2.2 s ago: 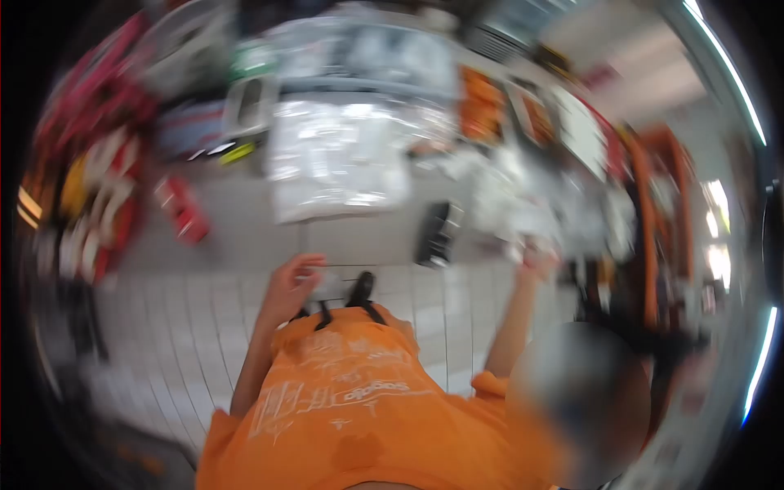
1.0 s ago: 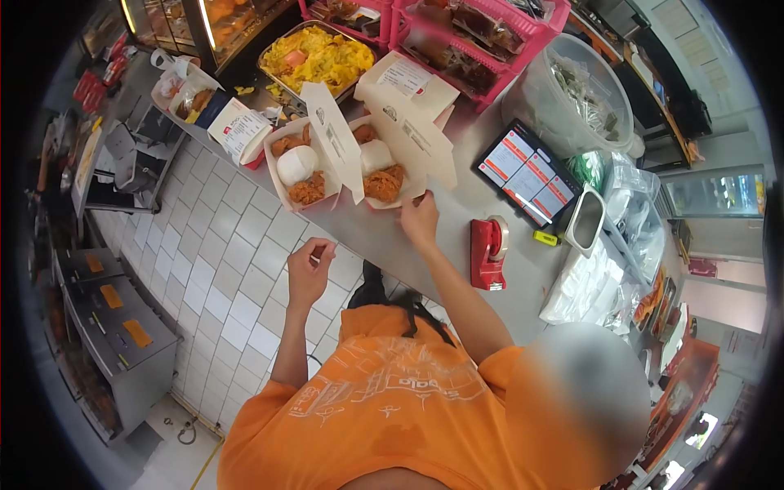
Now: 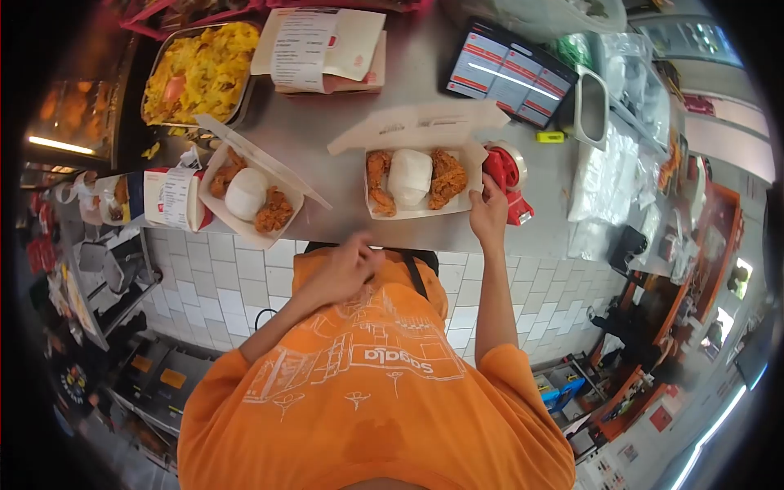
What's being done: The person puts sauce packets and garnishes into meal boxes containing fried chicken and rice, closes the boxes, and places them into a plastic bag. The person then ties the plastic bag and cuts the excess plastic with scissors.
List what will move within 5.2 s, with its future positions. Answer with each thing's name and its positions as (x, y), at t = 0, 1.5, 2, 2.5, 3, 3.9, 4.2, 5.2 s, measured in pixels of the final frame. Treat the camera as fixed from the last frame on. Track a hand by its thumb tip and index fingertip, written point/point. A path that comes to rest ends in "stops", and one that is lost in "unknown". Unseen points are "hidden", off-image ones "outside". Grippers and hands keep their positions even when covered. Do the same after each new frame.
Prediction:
meal box with fried chicken and rice: (416, 171) (450, 224) (449, 225) (444, 217) (435, 205) (432, 191) (432, 187) (417, 177)
red tape dispenser: (508, 181) (508, 181) (508, 181) (508, 181) (508, 181) (508, 181) (525, 170) (563, 201)
left hand: (375, 255)/(368, 241) (354, 181)/(345, 152) (350, 169)/(348, 148) (352, 170)/(349, 151) (348, 171)/(348, 156) stops
right hand: (473, 193)/(476, 171) (473, 136)/(469, 136) (466, 166)/(461, 155) (473, 157)/(464, 141) (501, 129)/(497, 112) (543, 190)/(571, 187) (503, 192)/(542, 189) (479, 114)/(479, 100)

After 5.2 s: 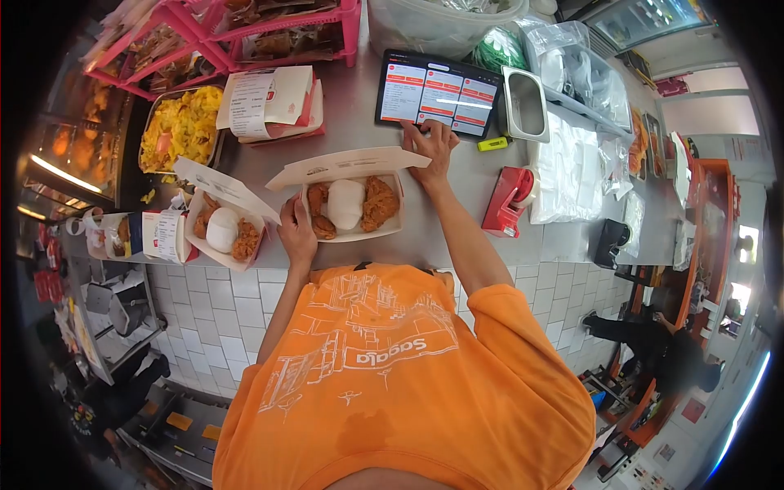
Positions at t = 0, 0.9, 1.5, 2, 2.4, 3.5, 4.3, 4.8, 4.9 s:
meal box with fried chicken and rice: (350, 198) (352, 200) (352, 200) (352, 200) (352, 200) (353, 196) (372, 205) stops
red tape dispenser: (508, 201) (508, 201) (508, 201) (512, 207) (534, 204) (517, 207) stops
long white paper receipt: (250, 104) (250, 104) (266, 103) (347, 145) (491, 209) (487, 217) stops
left hand: (298, 201)/(301, 194) (203, 168)/(206, 156) (253, 89)/(244, 68) (351, 123)/(352, 80) (478, 219)/(490, 198) (320, 219)/(309, 215) (185, 288)/(188, 264) (174, 289)/(175, 280) (170, 284)/(172, 275)
right hand: (409, 137)/(405, 124) (457, 198)/(454, 195) (438, 203)/(443, 195) (495, 225)/(532, 231) (526, 227)/(543, 218) (402, 213)/(408, 192) (124, 85)/(122, 84) (125, 74)/(124, 66) (123, 69)/(122, 63)

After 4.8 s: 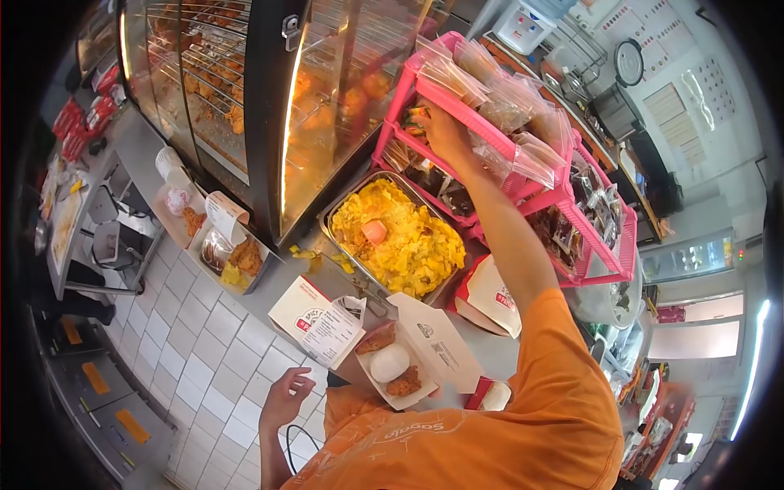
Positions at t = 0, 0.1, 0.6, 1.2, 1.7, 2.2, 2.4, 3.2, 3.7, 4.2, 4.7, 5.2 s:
green and orange sauce packets: (416, 120) (425, 120) (501, 313) (535, 446) (531, 462) (527, 417) (511, 388) (508, 385) (509, 392) stops
green and orange sauce packet: hidden hidden hidden (507, 430) (503, 396) (514, 388) stops
small green garnish packet: hidden hidden hidden hidden hidden hidden hidden hidden hidden (640, 284) (522, 404) (491, 408)
small green garnish packet: hidden hidden hidden hidden hidden hidden hidden hidden hidden hidden (414, 402) (412, 355)
left hand: (311, 387)/(307, 373) (313, 383)/(309, 368) (446, 379)/(436, 329) (531, 445)/(523, 438) (517, 407)/(520, 400) (499, 412)/(501, 408) (484, 418)/(485, 413) (470, 424)/(470, 421) (403, 421)/(402, 416) (440, 427)/(440, 420) (450, 421)/(461, 415) (465, 423)/(465, 411)
right hand: (414, 125)/(417, 113) (424, 122)/(427, 113) (492, 317)/(482, 315) (540, 450)/(537, 446) (541, 459)/(539, 452) (531, 423)/(535, 420) (520, 393)/(523, 389) (517, 396)/(513, 392) (635, 336)/(636, 325) (630, 287)/(632, 282) (523, 412)/(532, 404) (543, 418)/(545, 412)

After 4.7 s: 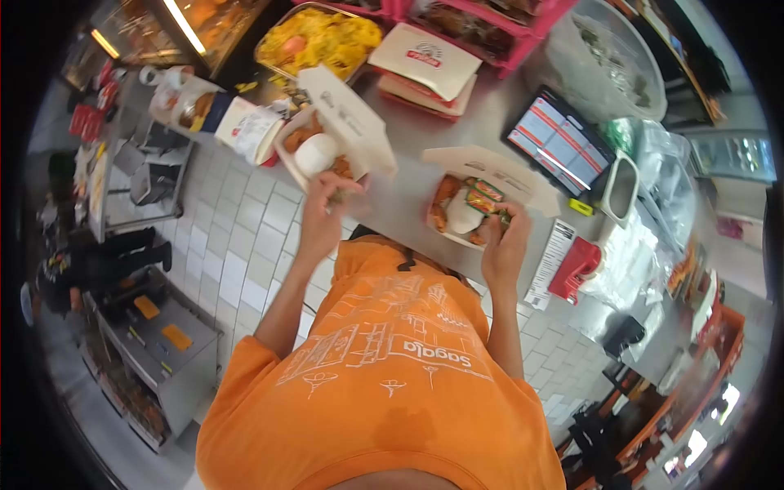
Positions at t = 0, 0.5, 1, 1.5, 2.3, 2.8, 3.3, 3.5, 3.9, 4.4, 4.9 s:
meal box with fried chicken and rice: (474, 203) (474, 203) (474, 203) (483, 219) (477, 225) (479, 221) (502, 216) (507, 218) (511, 220) (504, 214) (522, 201)
small green garnish packet: (502, 218) (456, 220) (456, 220) hidden hidden hidden hidden hidden hidden hidden hidden
small green garnish packet: (339, 196) (354, 153) stops
strip of clear tape: hidden hidden hidden hidden hidden hidden hidden (563, 305) (540, 301) (497, 245) hidden
left hand: (348, 198)/(359, 186) (371, 204)/(368, 183) (446, 185)/(441, 159) (441, 212)/(463, 190) (459, 246)/(492, 223) (453, 228)/(487, 228) (494, 241)/(513, 213) (497, 242)/(517, 215) (504, 244)/(522, 216) (503, 229)/(513, 198) (296, 188)/(293, 184)
right hand: (487, 217)/(498, 201) (539, 248)/(546, 244) (545, 228)/(558, 222) (509, 245)/(525, 229) (473, 260)/(495, 228) (482, 257)/(494, 231) (583, 284)/(574, 282) (569, 302)/(560, 298) (544, 303)/(539, 304) (490, 248)/(500, 253) (420, 207)/(428, 193)

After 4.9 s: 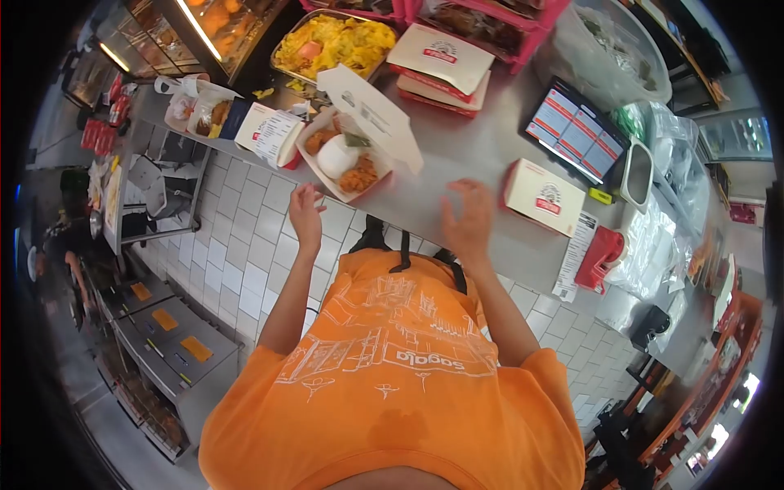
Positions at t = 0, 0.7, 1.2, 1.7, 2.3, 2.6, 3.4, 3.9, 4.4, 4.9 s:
meal box with fried chicken and rice: (350, 147) (383, 161) (388, 181) (408, 176) stops
green and orange sauce packets: hidden hidden hidden hidden hidden hidden outside (227, 33) (221, 87) (214, 100)
green and orange sauce packet: hidden hidden hidden hidden hidden hidden hidden hidden outside (245, 67)
left hand: (319, 188)/(315, 184) (343, 140)/(347, 141) (347, 156)/(353, 143) (339, 162)/(344, 153) (247, 160)/(257, 149) (249, 151)/(262, 142) (247, 147)/(258, 138) (212, 40)/(230, 28) (221, 79)/(223, 76) (219, 78)/(227, 81)
right hand: (446, 199)/(453, 185) (433, 163)/(436, 173) (436, 185)/(441, 181) (442, 150)/(451, 160) outside outside outside (240, 31)/(249, 20) outside (254, 45)/(260, 34)

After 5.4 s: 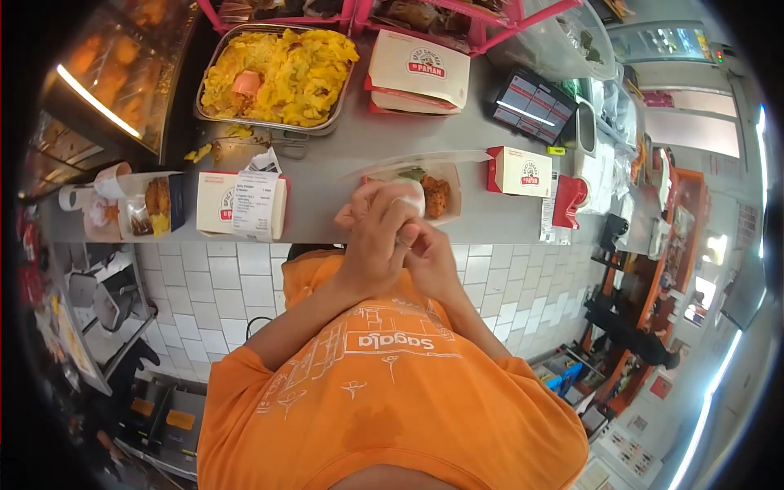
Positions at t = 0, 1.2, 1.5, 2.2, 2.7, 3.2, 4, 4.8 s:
meal box with fried chicken and rice: (419, 190) (408, 209) (406, 210) (419, 203) (454, 195) (456, 191) (448, 190) (459, 195)
strip of clear tape: hidden hidden hidden hidden (569, 219) (506, 238) hidden hidden
left hand: (419, 231)/(410, 212) (381, 224)/(391, 192) (410, 250)/(428, 206) (425, 236)/(442, 202) (462, 224)/(478, 196) (471, 220)/(477, 190) (459, 213)/(464, 184) (466, 220)/(482, 192)
right hand: (392, 240)/(388, 216) (451, 225)/(461, 191) (422, 246)/(441, 206) (491, 239)/(502, 223) (576, 215)/(568, 212) (513, 235)/(504, 238) (481, 225)/(485, 225) (570, 232)/(564, 232)

